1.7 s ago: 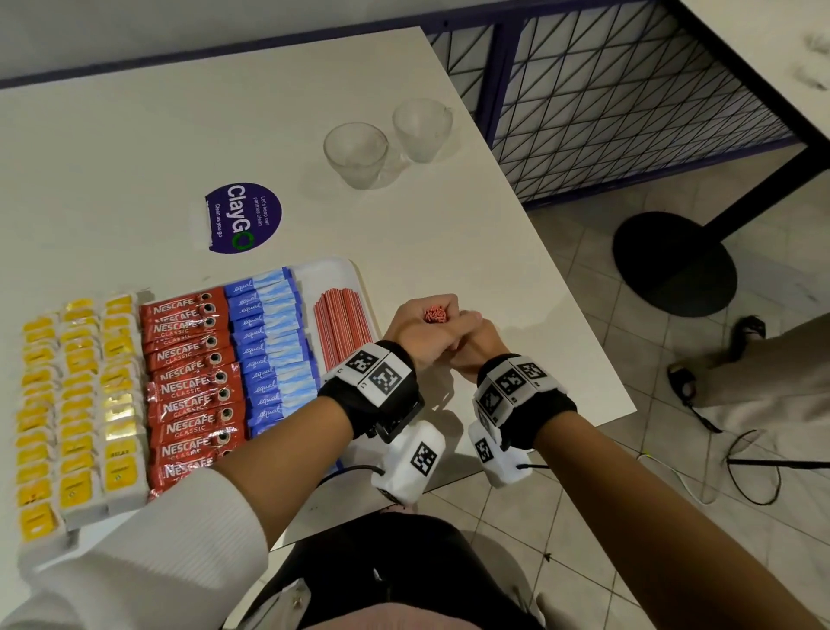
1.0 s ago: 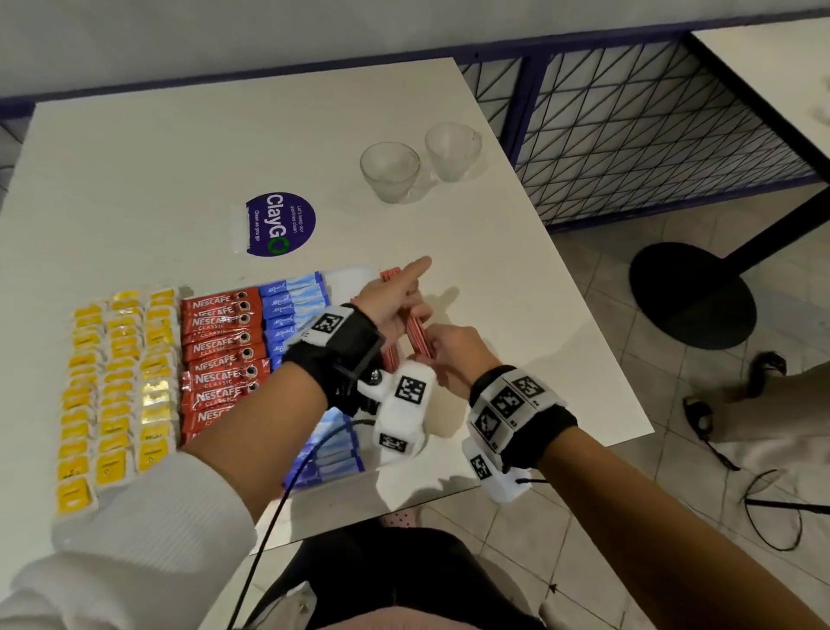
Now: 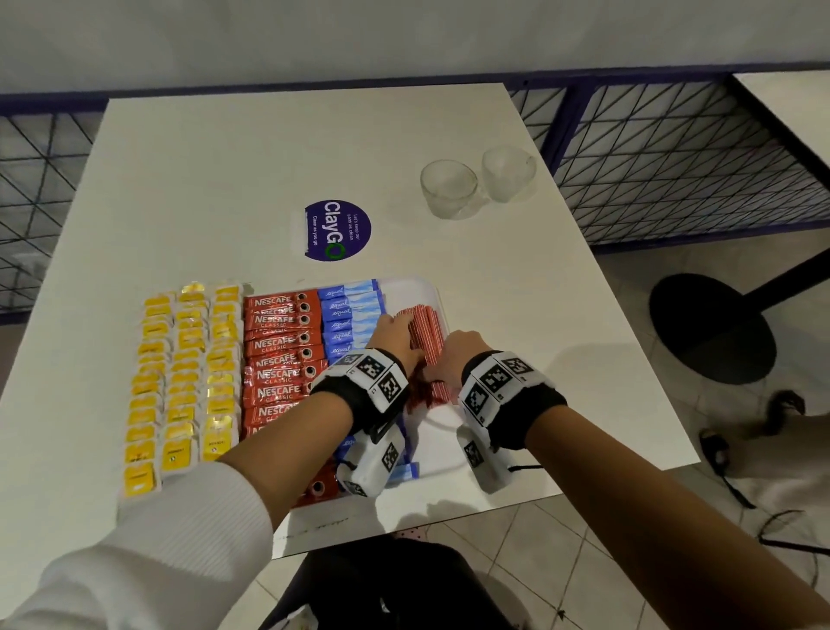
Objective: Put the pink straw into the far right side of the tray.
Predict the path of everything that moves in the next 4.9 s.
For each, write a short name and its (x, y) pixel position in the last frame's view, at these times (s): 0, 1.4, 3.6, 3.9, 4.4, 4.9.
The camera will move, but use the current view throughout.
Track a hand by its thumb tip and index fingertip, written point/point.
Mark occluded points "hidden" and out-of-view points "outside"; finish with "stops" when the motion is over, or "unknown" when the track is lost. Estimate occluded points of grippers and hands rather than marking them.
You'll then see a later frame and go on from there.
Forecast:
bunch of pink striped straws: (427, 346) (352, 189) stops
white tray of sachets: (292, 383) (299, 397) (264, 222) stops
single pink straw: hidden hidden (451, 362) (447, 345) (415, 331) (349, 248)
left hand: (421, 351)/(407, 312) (117, 427)/(119, 410) (118, 240)/(121, 235) (201, 219)/(214, 212) (322, 270)/(332, 275) (323, 204)/(330, 214)
right hand: (421, 371)/(444, 373) (460, 363)/(449, 345) (401, 235)/(408, 236) (426, 313)/(454, 313) (398, 316)/(409, 319) (346, 246)/(343, 250)

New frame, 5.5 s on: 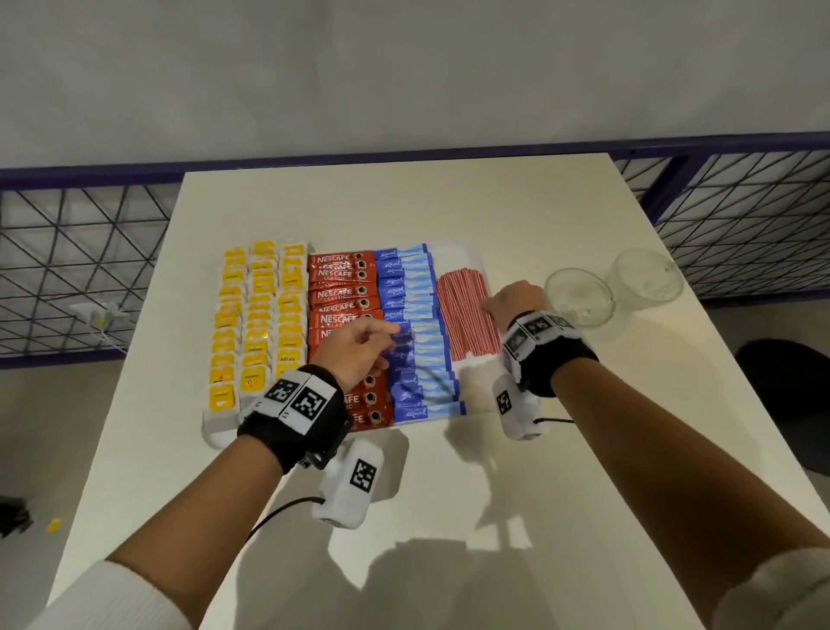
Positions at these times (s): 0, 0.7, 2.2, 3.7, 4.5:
white tray of sachets: (350, 335) (354, 335) (339, 308) stops
clear glass cup: (578, 297) (578, 297) (578, 297) (552, 292) (540, 300)
clear glass cup: (645, 279) (645, 279) (645, 279) (645, 279) (537, 227)
left hand: (383, 332)/(397, 329) (198, 404)/(209, 390) (524, 345)/(486, 295) (486, 251)/(459, 227) (517, 247)/(498, 231)
right hand: (490, 300)/(500, 321) (515, 355)/(513, 349) (660, 284)/(691, 254) (544, 315)/(569, 249) (563, 246)/(555, 236)

